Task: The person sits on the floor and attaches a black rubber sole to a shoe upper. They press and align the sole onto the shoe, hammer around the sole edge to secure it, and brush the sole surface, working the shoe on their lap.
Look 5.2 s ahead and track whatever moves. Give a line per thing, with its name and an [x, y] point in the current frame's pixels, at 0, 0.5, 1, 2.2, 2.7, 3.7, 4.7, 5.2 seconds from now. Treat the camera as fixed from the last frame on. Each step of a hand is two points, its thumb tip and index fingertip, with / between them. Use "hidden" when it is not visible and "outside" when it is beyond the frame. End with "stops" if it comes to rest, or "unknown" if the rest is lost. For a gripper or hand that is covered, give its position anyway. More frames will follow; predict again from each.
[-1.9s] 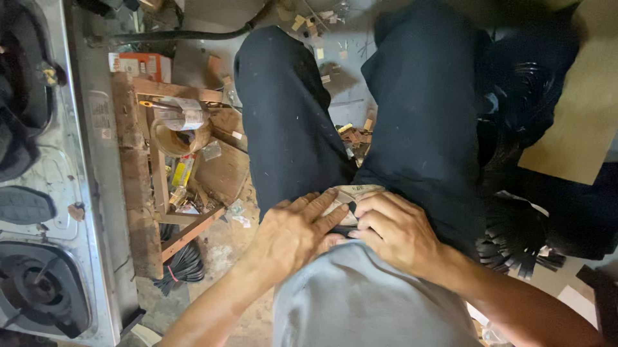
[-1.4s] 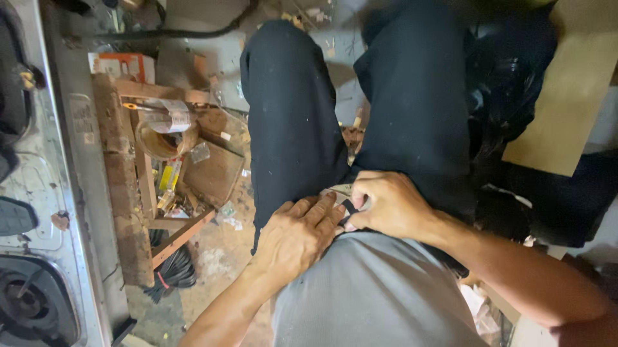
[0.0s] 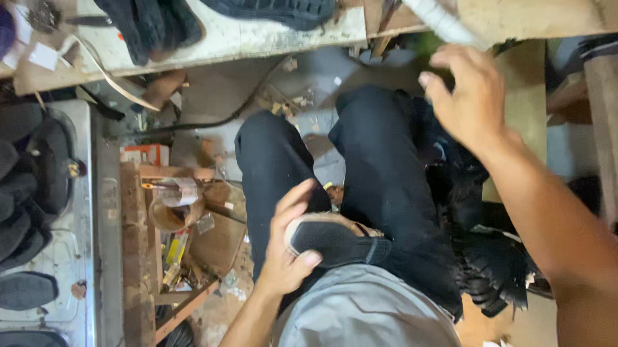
beige buckled shoe with black sole: [336, 241] [339, 234] [336, 231] [337, 213] [337, 218] [364, 274] [327, 189] [333, 197]
hammer with white-wrapped handle: [439, 19] [428, 11] [422, 250] [411, 191] [396, 162] [469, 295] [430, 278] [409, 238]
left hand: [317, 253]/[301, 205] [318, 173]/[324, 158] [328, 168]/[327, 161] [356, 176]/[334, 153] [362, 193]/[336, 154] [389, 294]/[385, 247] [319, 186]/[357, 198] [327, 203]/[360, 212]
right hand: [421, 79]/[428, 65] [406, 27]/outside [387, 253]/[383, 235] [380, 194]/[376, 193] [368, 167]/[364, 167] [422, 293]/[410, 258] [391, 272]/[390, 244] [376, 242]/[375, 228]

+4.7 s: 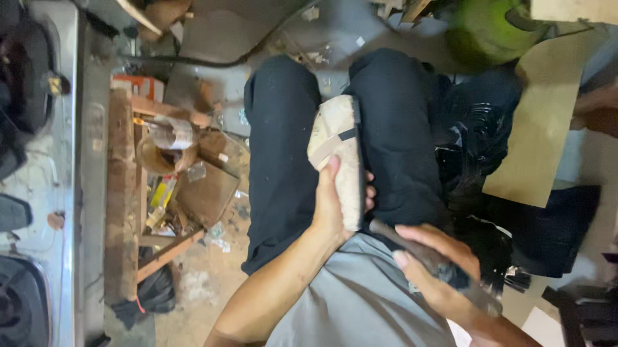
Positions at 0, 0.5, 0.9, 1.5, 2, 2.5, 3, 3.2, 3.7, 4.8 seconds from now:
beige buckled shoe with black sole: [339, 159] [341, 169] [342, 177] [344, 175] [353, 209] [347, 197] [350, 199] [352, 197] [350, 206] [342, 168]
hammer with white-wrapped handle: [439, 268] [419, 226] [417, 200] [426, 180] [434, 210] [435, 187] [440, 192] [440, 170] [445, 164] [453, 200]
left hand: [331, 154]/[368, 174] [334, 174]/[367, 188] [335, 184]/[369, 202] [344, 189]/[373, 199] [352, 164]/[352, 141] [358, 158]/[356, 142] [360, 162]/[357, 153] [364, 158]/[358, 149] [360, 161]/[359, 156] [351, 159]/[349, 130]
right hand: [396, 255]/[401, 227] [382, 223]/[383, 208] [384, 196]/[384, 192] [393, 174]/[397, 196] [407, 202]/[397, 199] [390, 193]/[382, 192] [400, 187]/[394, 182] [397, 169]/[390, 162] [402, 166]/[393, 162] [405, 205]/[391, 185]

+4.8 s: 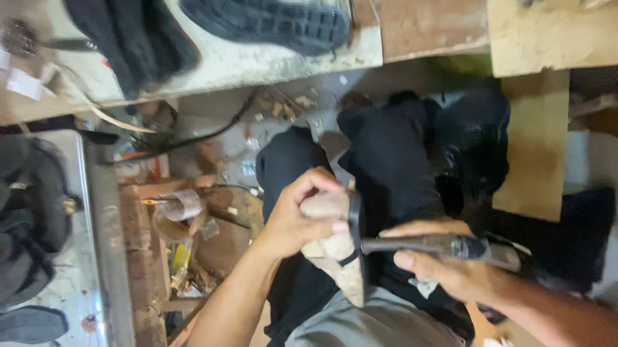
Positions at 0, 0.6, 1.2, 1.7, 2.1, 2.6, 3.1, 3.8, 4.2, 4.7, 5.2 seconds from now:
beige buckled shoe with black sole: [336, 239] [346, 316] [342, 315] [332, 253] [349, 226] [351, 230] [350, 228] [341, 201] [331, 179] stops
hammer with white-wrapped handle: [452, 250] [472, 314] [423, 309] [397, 327] [458, 273] [446, 264] [446, 242] [401, 255] [531, 340] outside [406, 219]
left hand: [343, 229]/[337, 199] [363, 346]/[357, 307] [354, 338]/[351, 299] [307, 248]/[347, 248] [340, 231]/[367, 229] [347, 245]/[357, 233] [349, 244]/[360, 233] [308, 238]/[293, 194] [283, 188]/[278, 171] [287, 184]/[278, 170] [288, 184]/[277, 168]
right hand: [405, 260]/[390, 237] [417, 328]/[398, 296] [386, 339]/[383, 266] [374, 335]/[365, 314] [423, 274]/[415, 252] [412, 267]/[424, 284] [408, 259]/[428, 277] [385, 270]/[382, 247] [486, 326]/[479, 285] [389, 289]/[383, 267] [386, 239]/[388, 225]

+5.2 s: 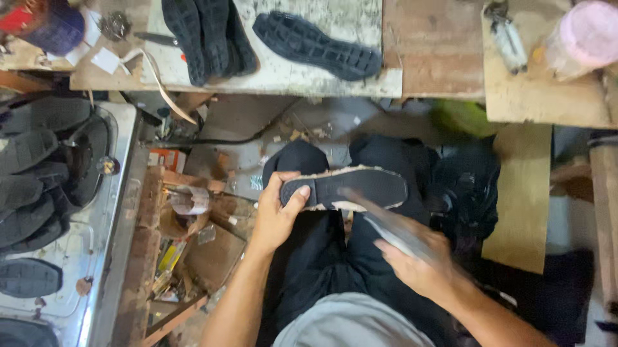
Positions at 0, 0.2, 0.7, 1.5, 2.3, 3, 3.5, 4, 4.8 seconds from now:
beige buckled shoe with black sole: [345, 190] [344, 188] [352, 186] [355, 191] [364, 195] [362, 189] [354, 187] [336, 223] [352, 222]
hammer with white-wrapped handle: [406, 236] [388, 224] [445, 264] [484, 277] [530, 268] [497, 263] [456, 281] [477, 111] [460, 85]
left hand: [308, 188]/[299, 175] [319, 200]/[310, 168] [331, 214]/[335, 160] [339, 214]/[336, 166] [341, 220]/[341, 171] [341, 213]/[341, 168] [342, 210]/[340, 164] [344, 230]/[331, 183] [327, 221]/[336, 191]
right hand: [385, 252]/[389, 241] [374, 240]/[378, 225] [402, 253]/[406, 253] [442, 279]/[436, 253] [470, 258]/[459, 237] [445, 269]/[449, 248] [400, 256]/[410, 238] [467, 132]/[489, 100] [361, 267]/[372, 215]

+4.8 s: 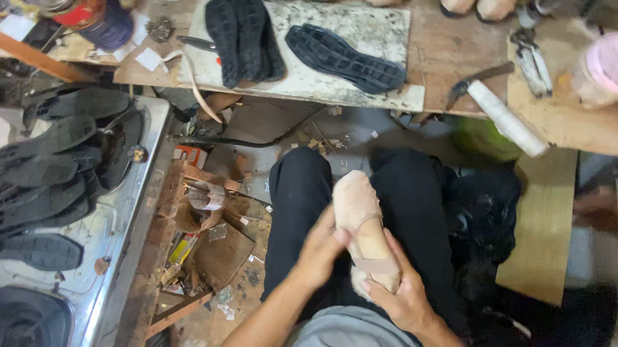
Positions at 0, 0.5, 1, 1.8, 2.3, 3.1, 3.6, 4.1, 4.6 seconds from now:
beige buckled shoe with black sole: [365, 234] [377, 267] [358, 250] outside outside outside stops
beige shoe upper on a last: [384, 2] [384, 2] [384, 2] [384, 2] [384, 2] [384, 2] outside [334, 211] [333, 240]
left hand: [339, 230]/[351, 203] [345, 254]/[348, 226] [332, 211]/[340, 194] [299, 170]/[296, 165] [299, 167]/[295, 162] [306, 161]/[303, 157] [309, 157]/[307, 155] [308, 192]/[312, 155] [334, 230]/[329, 193]
right hand: [370, 282]/[385, 230] [405, 304]/[405, 274] [378, 304]/[388, 252] outside outside outside outside [378, 212]/[341, 218] [352, 188]/[342, 180]

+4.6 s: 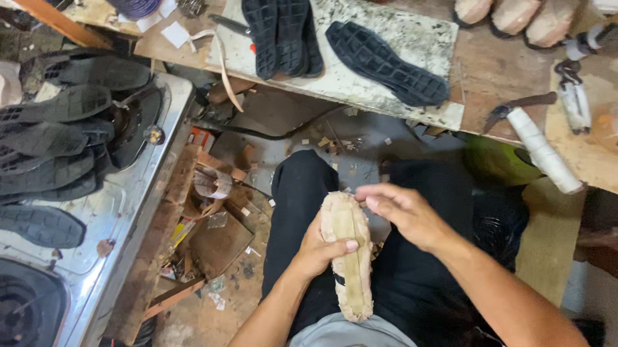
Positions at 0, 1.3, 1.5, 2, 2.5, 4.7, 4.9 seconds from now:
beige shoe upper on a last: [348, 253] [345, 269] [347, 273] [351, 281] [357, 281] [356, 261] [361, 277]
black rubber sole: [386, 64] [386, 64] [386, 64] [386, 64] [386, 64] [469, 112] [426, 231]
left hand: [353, 244]/[349, 204] [362, 266]/[358, 226] [367, 274]/[363, 229] [371, 288]/[367, 231] [376, 288]/[374, 233] [342, 226]/[345, 207] [337, 237]/[349, 215]
right hand: [375, 203]/[363, 193] [375, 257]/[361, 236] [377, 261]/[367, 238] [379, 259]/[366, 249] [381, 249]/[373, 249] [496, 108]/[497, 107] [454, 235]/[453, 215]

